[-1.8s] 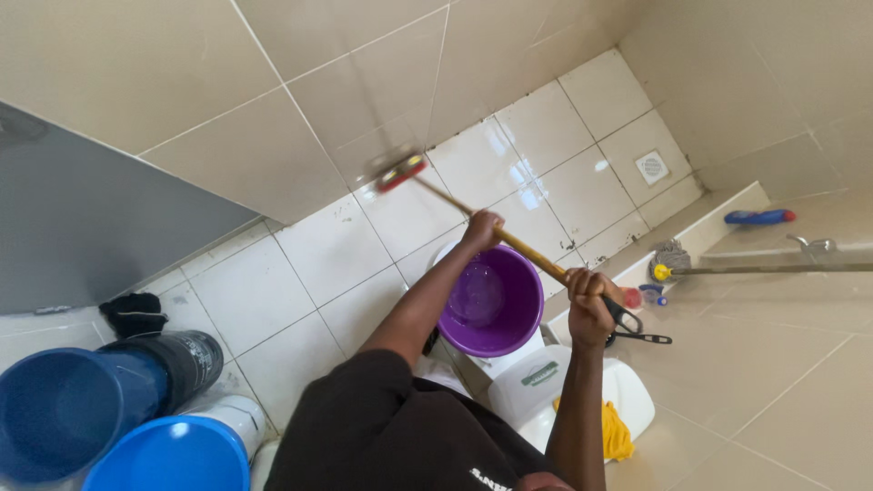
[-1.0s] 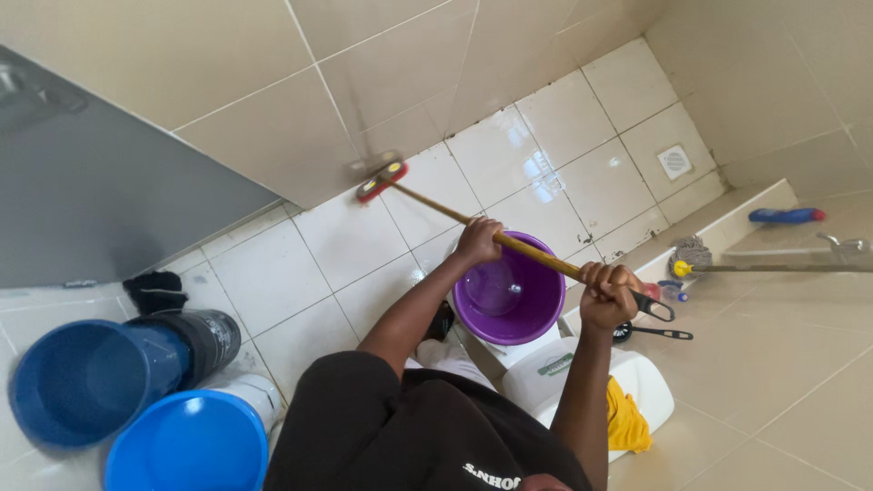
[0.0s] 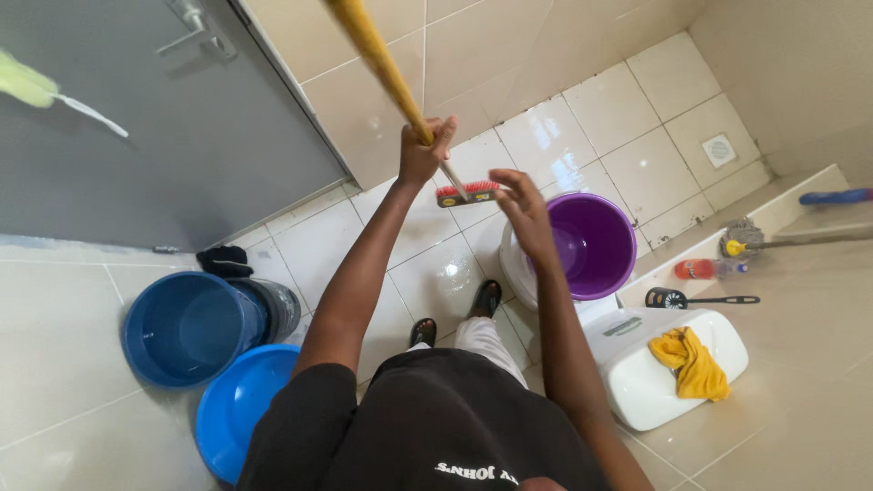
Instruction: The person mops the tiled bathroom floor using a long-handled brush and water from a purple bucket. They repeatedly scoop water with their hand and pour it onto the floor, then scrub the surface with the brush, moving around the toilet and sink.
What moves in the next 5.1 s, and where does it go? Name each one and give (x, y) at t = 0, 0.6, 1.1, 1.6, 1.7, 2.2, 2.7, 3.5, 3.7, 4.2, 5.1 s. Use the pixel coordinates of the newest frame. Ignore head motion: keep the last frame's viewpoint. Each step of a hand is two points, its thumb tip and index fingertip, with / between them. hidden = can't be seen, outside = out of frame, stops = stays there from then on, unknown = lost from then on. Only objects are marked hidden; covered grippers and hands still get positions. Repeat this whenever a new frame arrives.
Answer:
long-handled scrub brush with red bristles: (409, 109) (435, 61) outside outside outside (529, 4) (540, 46) outside outside (650, 90) (684, 106)
left hand: (456, 119)/(439, 150) (475, 39)/(446, 72) outside outside outside outside (536, 81)/(522, 85) (604, 25)/(591, 27) (622, 19)/(608, 21) (605, 121)/(601, 113) (643, 115)/(628, 111)
right hand: (497, 194)/(494, 174) (443, 105)/(449, 112) (383, 65)/(389, 70) (392, 54)/(395, 54) (395, 47)/(401, 41) (480, 28)/(484, 22) outside/(586, 5) outside outside (740, 78)/(726, 102) (784, 123)/(775, 146)

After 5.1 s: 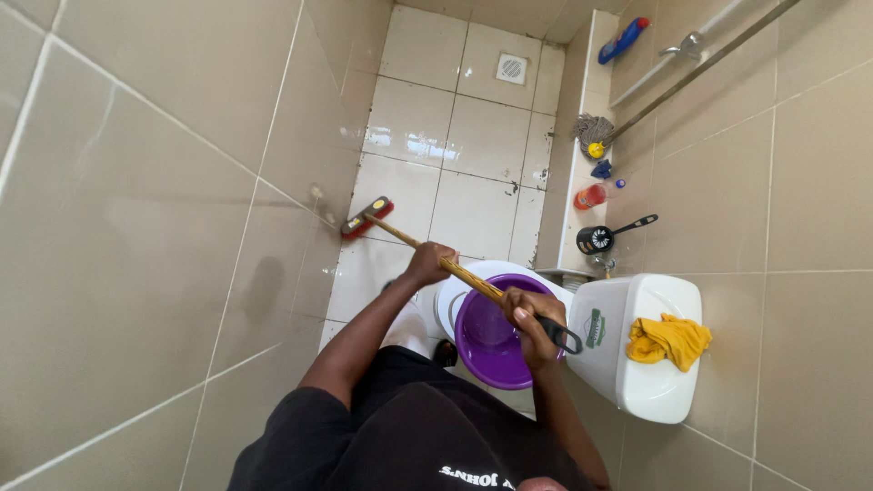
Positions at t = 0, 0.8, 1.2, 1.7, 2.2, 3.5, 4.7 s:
long-handled scrub brush with red bristles: (464, 276) (411, 94) (432, 99) (463, 106) (420, 42) (502, 73) (508, 99)
left hand: (459, 258)/(445, 265) (422, 104)/(418, 87) (448, 106)/(434, 112) (471, 127)/(455, 131) (432, 52)/(422, 47) (501, 97)/(492, 101) (517, 126)/(499, 131)
right hand: (519, 314)/(535, 326) (409, 122)/(416, 130) (444, 126)/(456, 130) (492, 116)/(507, 122) (425, 58)/(435, 71) (539, 58)/(549, 70) (524, 73)/(544, 85)

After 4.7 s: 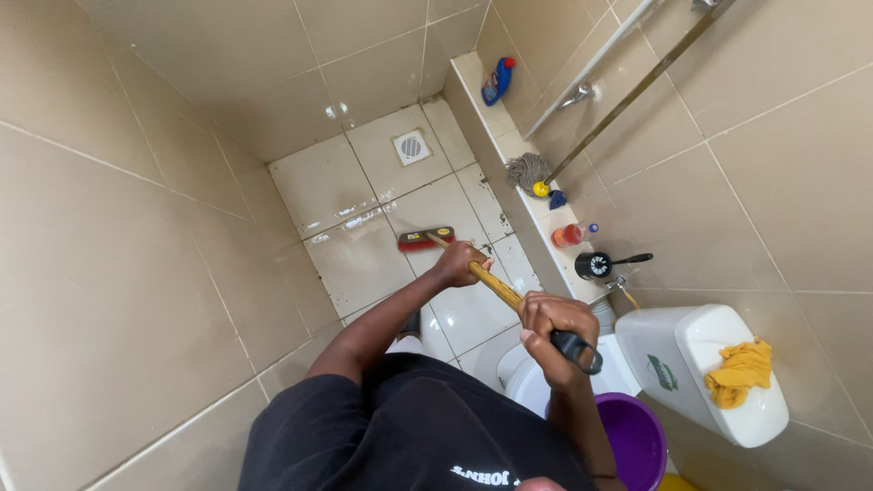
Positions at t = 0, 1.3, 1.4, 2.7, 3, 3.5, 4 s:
long-handled scrub brush with red bristles: (487, 278) (504, 244) (502, 227) (550, 149) (543, 142) (568, 134) (542, 150)
left hand: (490, 260)/(475, 269) (505, 228)/(495, 232) (501, 207)/(491, 213) (529, 149)/(534, 143) (529, 143)/(529, 137) (552, 139)/(548, 139) (541, 141)/(530, 148)
right hand: (525, 333)/(551, 343) (530, 299)/(552, 304) (520, 280)/(540, 286) (601, 174)/(607, 186) (582, 171)/(596, 181) (638, 150)/(649, 156) (585, 180)/(599, 185)

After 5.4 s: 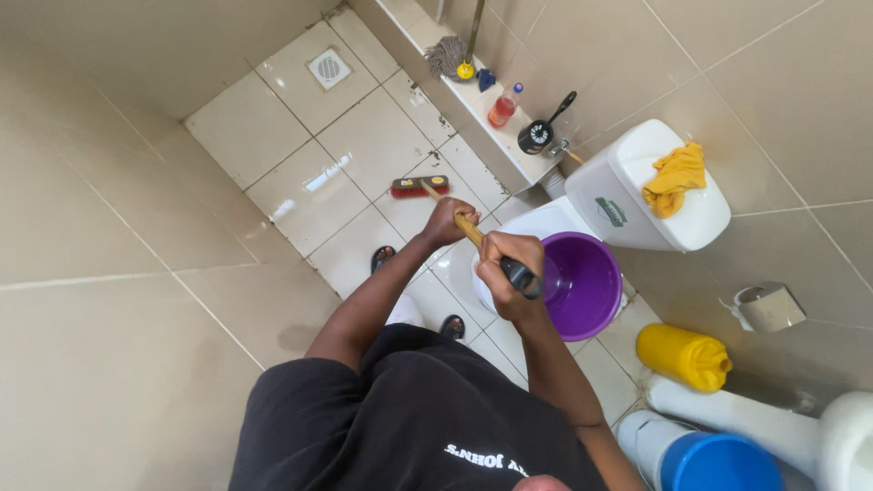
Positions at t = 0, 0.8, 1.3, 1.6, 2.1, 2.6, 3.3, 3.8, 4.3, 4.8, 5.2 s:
long-handled scrub brush with red bristles: (467, 228) (408, 173) (434, 220) (371, 191) (416, 282) (454, 255) (508, 295) (481, 225) (500, 239) (526, 365) (532, 411)
left hand: (477, 215)/(456, 221) (414, 158)/(407, 156) (438, 197)/(424, 214) (372, 170)/(365, 182) (411, 264)/(411, 269) (440, 236)/(439, 239) (499, 279)/(495, 279) (478, 199)/(467, 198) (509, 219)/(492, 225) (521, 328)/(508, 335) (514, 346)/(503, 364)
right hand: (482, 264)/(504, 273) (418, 209)/(434, 212) (475, 242)/(499, 246) (402, 219)/(423, 226) (466, 321)/(485, 321) (514, 287)/(538, 289) (572, 316)/(598, 327) (526, 274)/(539, 279) (508, 280)/(526, 291) (571, 424)/(603, 434) outside

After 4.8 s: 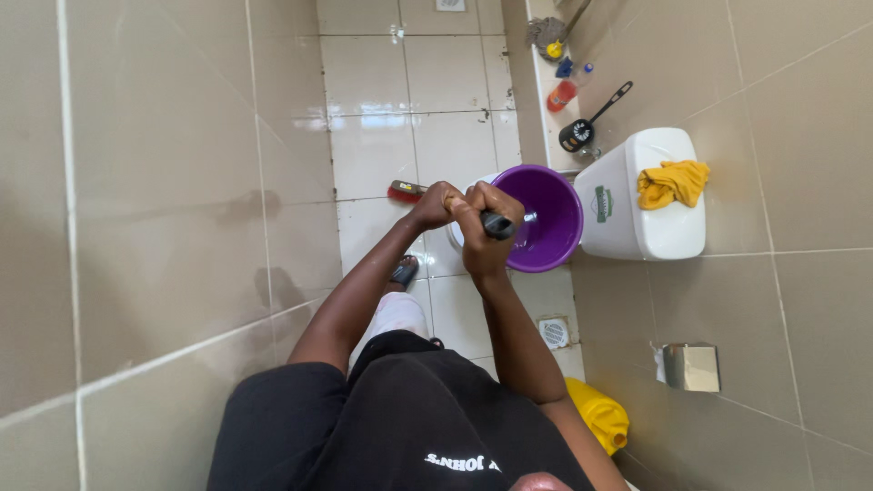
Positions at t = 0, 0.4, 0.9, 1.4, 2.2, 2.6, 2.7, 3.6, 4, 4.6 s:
long-handled scrub brush with red bristles: (452, 203) (434, 249) (417, 324) (423, 302) (466, 379) (459, 430) (440, 396) outside (492, 486) (431, 347)
left hand: (466, 210)/(451, 211) (451, 221)/(432, 234) (438, 299)/(424, 303) (447, 272)/(432, 278) (472, 349)/(457, 354) (460, 379)/(453, 378) (448, 345)/(435, 348) (537, 463)/(512, 459) (491, 408)/(475, 414) (440, 310)/(427, 315)
right hand: (460, 204)/(483, 225) (460, 306)/(480, 318) (408, 397)/(425, 404) (416, 369)/(436, 381) (526, 451)/(548, 460) outside outside outside outside (447, 456)/(467, 464)

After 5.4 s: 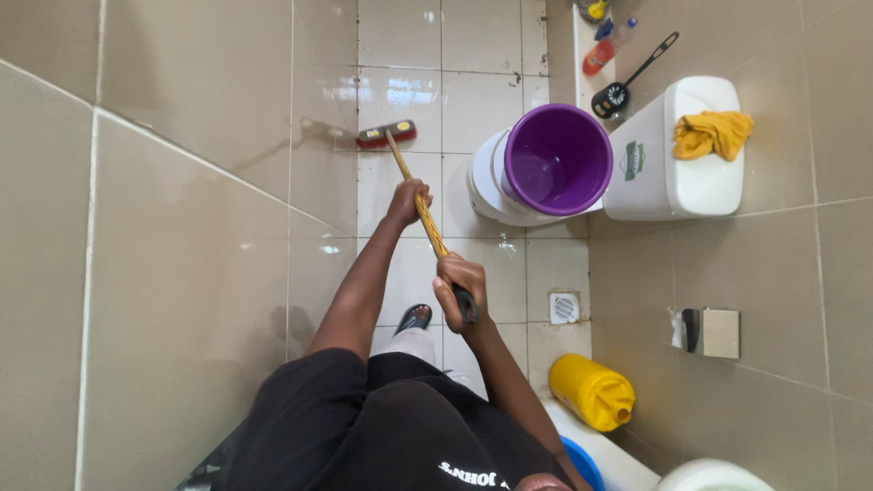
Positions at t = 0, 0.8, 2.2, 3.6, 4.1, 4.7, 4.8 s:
long-handled scrub brush with red bristles: (426, 218) (476, 257) (458, 227) (446, 220) (440, 195) (455, 208) (457, 237)
left hand: (430, 196)/(420, 200) (483, 231)/(471, 243) (465, 209)/(450, 220) (458, 199)/(444, 211) (454, 180)/(441, 191) (462, 193)/(451, 200) (464, 217)/(452, 227)
right hand: (436, 284)/(453, 290) (496, 320)/(512, 337) (484, 266)/(506, 277) (462, 270)/(484, 277) (445, 259)/(464, 263) (460, 269)/(481, 275) (471, 310)/(490, 313)

